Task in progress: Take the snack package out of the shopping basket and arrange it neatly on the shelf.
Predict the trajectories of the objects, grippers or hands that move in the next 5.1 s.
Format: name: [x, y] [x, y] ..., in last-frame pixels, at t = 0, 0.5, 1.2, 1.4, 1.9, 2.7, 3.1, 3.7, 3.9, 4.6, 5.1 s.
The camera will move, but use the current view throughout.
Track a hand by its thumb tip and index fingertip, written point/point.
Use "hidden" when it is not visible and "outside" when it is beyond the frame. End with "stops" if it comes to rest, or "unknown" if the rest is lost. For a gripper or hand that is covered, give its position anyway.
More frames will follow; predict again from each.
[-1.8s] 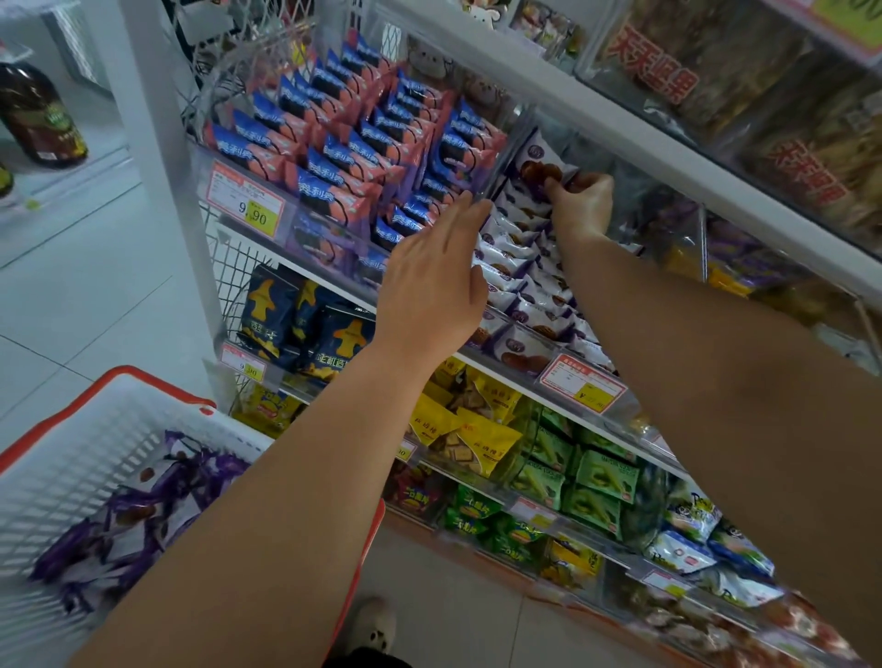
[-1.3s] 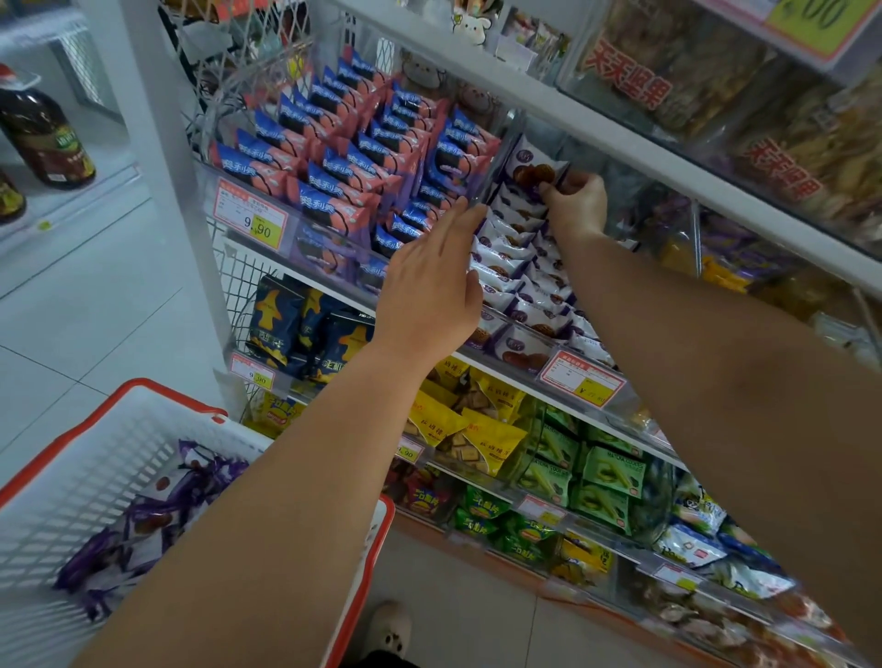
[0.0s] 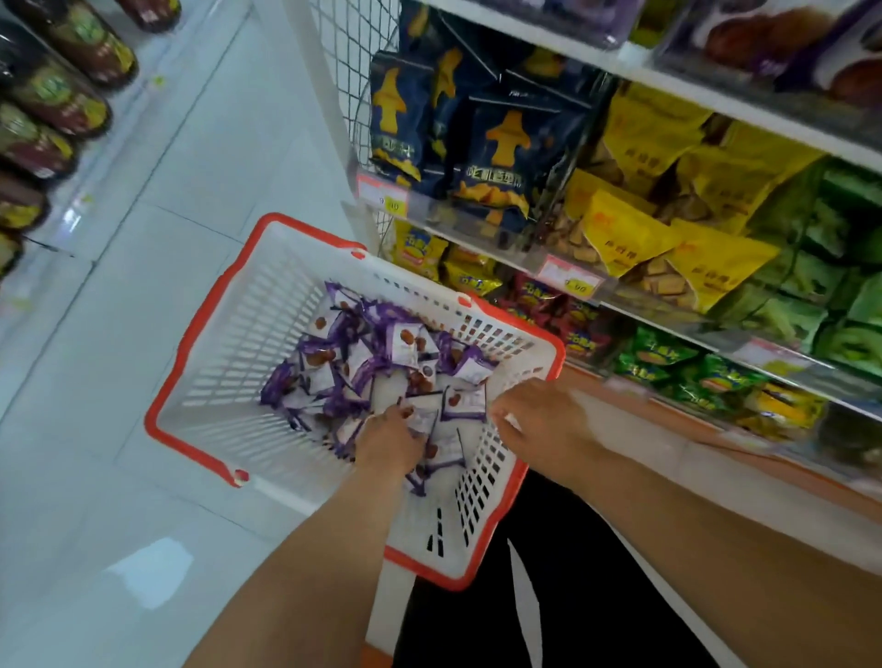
purple and white snack packet: [400, 427] [405, 430] [494, 394] [567, 326] outside outside outside hidden hidden hidden hidden
purple and white snack packet: hidden hidden hidden hidden hidden hidden hidden hidden hidden [411, 415] [456, 362]
left hand: [420, 430]/[401, 410] [420, 437]/[421, 418] [473, 407]/[483, 372] [565, 341]/[538, 261] outside outside outside [411, 294]/[421, 279] [392, 425]/[393, 423] [407, 413]/[395, 392] [441, 368]/[450, 348]
right hand: [503, 417]/[499, 421] [500, 413]/[499, 421] [505, 371]/[503, 366] [574, 345]/[578, 320] outside outside outside [494, 362]/[480, 358] [486, 424]/[473, 420] [488, 431]/[479, 428] [471, 356]/[480, 353]

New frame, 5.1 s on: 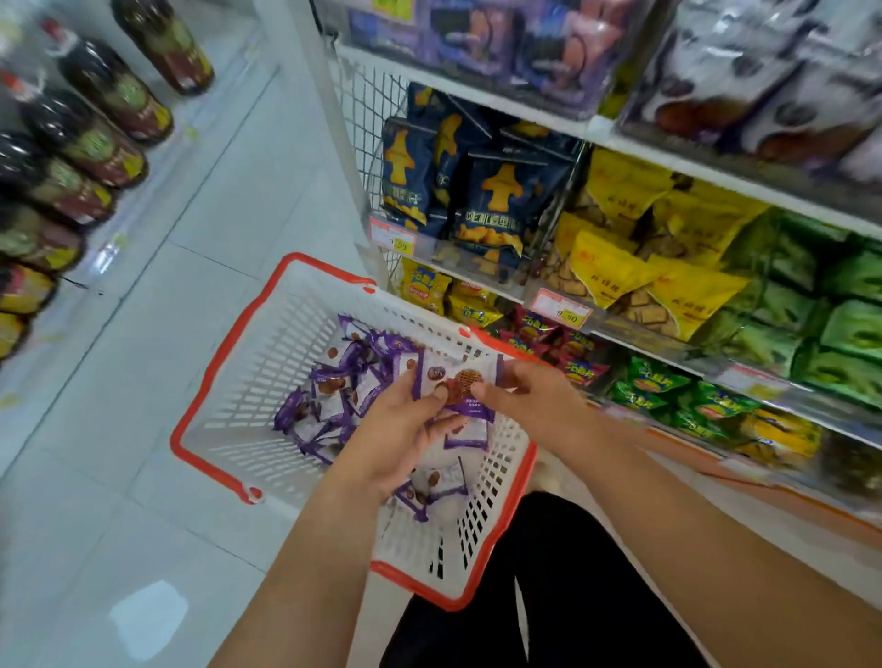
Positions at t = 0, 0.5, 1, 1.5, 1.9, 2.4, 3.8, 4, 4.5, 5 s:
purple and white snack packet: [456, 383] [838, 20] outside outside outside stops
purple and white snack packet: hidden hidden hidden hidden hidden hidden [437, 386] [470, 369] outside outside
left hand: [443, 391]/[451, 374] [700, 65]/outside [707, 88]/outside [688, 115]/outside [695, 112]/outside [559, 149]/[569, 77] [435, 387]/[471, 383] [443, 327]/[490, 350] [708, 70]/outside [692, 74]/outside
right hand: [469, 379]/[478, 378] [826, 48]/[837, 67] outside outside outside [641, 199]/[635, 188] [463, 365]/[458, 326] [489, 358]/[485, 322] [787, 35]/[813, 76] outside

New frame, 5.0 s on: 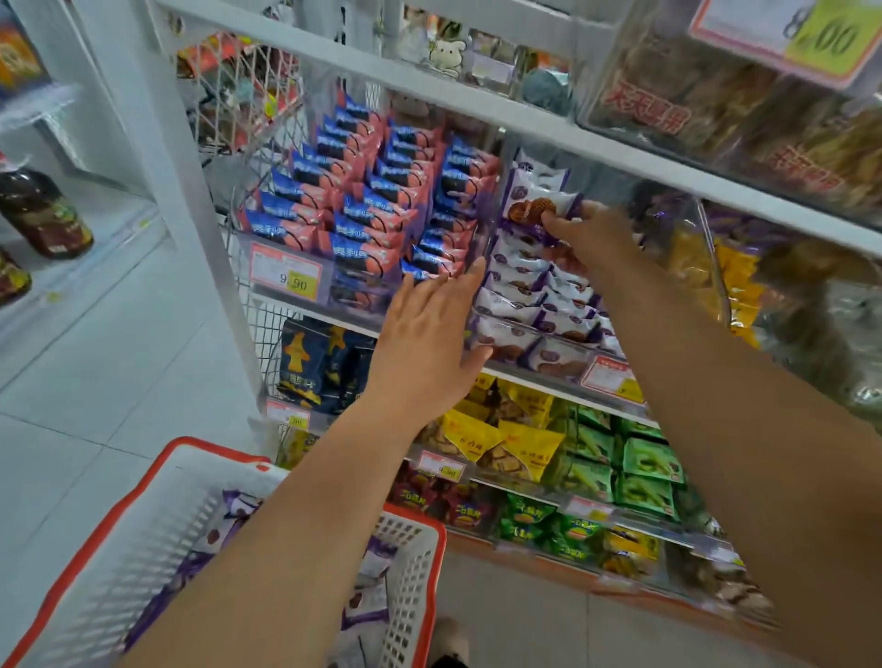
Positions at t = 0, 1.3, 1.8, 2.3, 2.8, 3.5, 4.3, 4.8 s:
purple and white snack packet: hidden hidden [320, 579] [326, 577] [328, 585] [405, 547] [576, 246] [526, 233]
left hand: [490, 338]/[472, 251] [471, 366]/[465, 286] [320, 596]/[315, 575] [341, 561]/[310, 528] [337, 599]/[326, 552] [370, 587]/[398, 549] [508, 327]/[471, 264] [494, 336]/[458, 265]
right hand: [540, 216]/[548, 211] [519, 346]/[523, 335] [405, 596]/[401, 600] [401, 592]/[397, 597] [393, 593]/[391, 603] [402, 549]/[406, 550] [576, 256]/[591, 282] [528, 235]/[541, 237]

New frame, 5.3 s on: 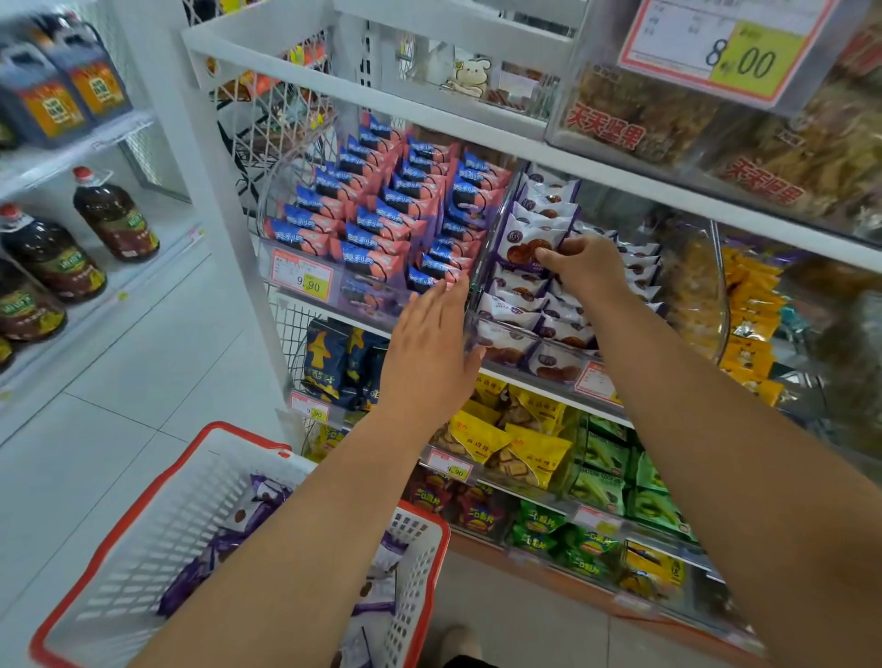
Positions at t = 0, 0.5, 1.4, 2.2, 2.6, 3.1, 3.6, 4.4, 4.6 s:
purple and white snack packet: hidden hidden [386, 554] [425, 468] [500, 377] [539, 328] [526, 263] [527, 266] [527, 258]
left hand: [482, 339]/[457, 270] [438, 368]/[430, 310] [384, 557]/[371, 538] [430, 523]/[394, 458] [495, 387]/[479, 336] [511, 326]/[532, 284] [482, 346]/[461, 271] [479, 349]/[460, 274] [480, 354]/[462, 282]
right hand: [536, 247]/[547, 252] [457, 392]/[461, 384] [432, 558]/[424, 554] [412, 473]/[411, 455] [499, 387]/[487, 365] [529, 341]/[564, 337] [528, 267]/[540, 270] [549, 262]/[567, 258] [530, 298]/[542, 281]

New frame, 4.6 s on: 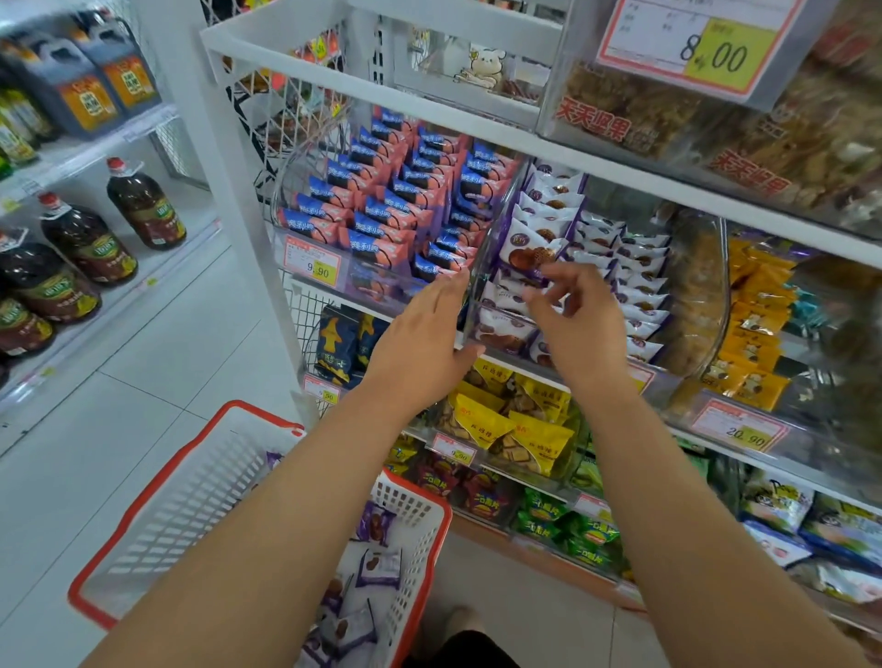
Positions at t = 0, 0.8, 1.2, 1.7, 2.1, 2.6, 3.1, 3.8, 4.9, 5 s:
purple and white snack packet: hidden [327, 583] [336, 563] [406, 439] [535, 273] [525, 262] stops
purple and white snack packet: hidden [376, 564] [376, 564] [376, 564] [376, 564] [376, 564] [376, 564] [376, 564] [373, 548] [382, 542]
left hand: [480, 339]/[464, 269] [328, 585]/[322, 561] [335, 580]/[326, 553] [401, 457]/[398, 409] [468, 325]/[452, 262] [458, 342]/[451, 268] [461, 344]/[453, 268] [359, 460]/[366, 438] [377, 535]/[382, 537] [383, 523]/[388, 523]
right hand: [529, 285]/[541, 269] [393, 558]/[387, 550] [397, 531]/[393, 532] [411, 442]/[417, 433] [555, 275]/[563, 301] [541, 258]/[554, 264] [535, 269]/[551, 281] [412, 511]/[410, 504] [436, 529]/[422, 519] [428, 515]/[419, 506]

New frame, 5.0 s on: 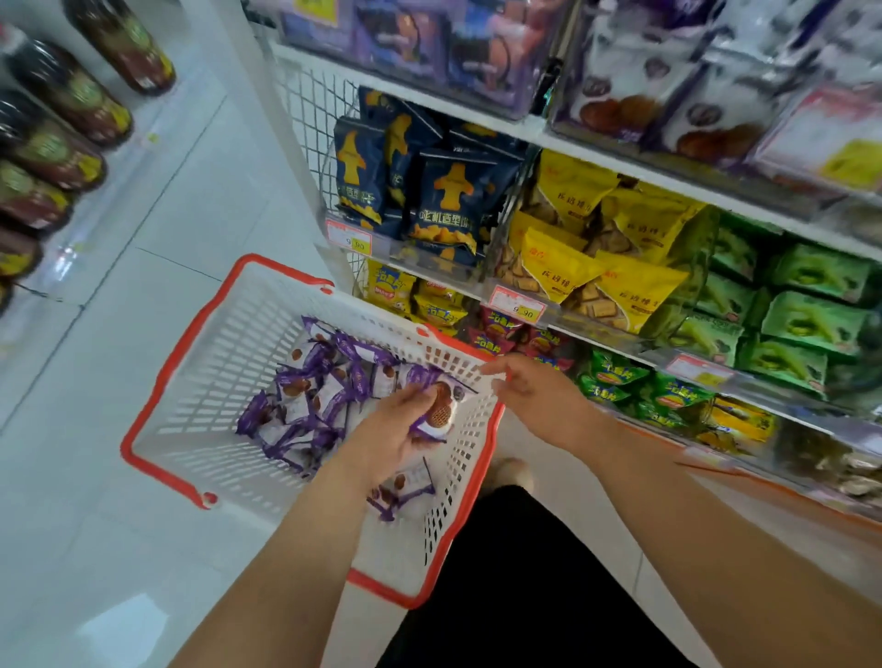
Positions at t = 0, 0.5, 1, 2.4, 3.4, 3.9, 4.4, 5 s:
purple and white snack packet: [436, 409] [541, 265] outside outside stops
purple and white snack packet: hidden hidden hidden hidden [279, 437] [398, 345] [699, 61] outside
left hand: [435, 390]/[440, 390] [544, 278]/[534, 261] [618, 90]/outside [388, 286]/[397, 251] [281, 450]/[296, 421] [388, 355]/[394, 340] [562, 35]/[578, 38] outside
right hand: [490, 381]/[477, 371] [544, 305]/[554, 284] outside [453, 328]/[450, 321] [368, 463]/[375, 454] [458, 298]/[443, 318] [700, 83]/[752, 35] outside

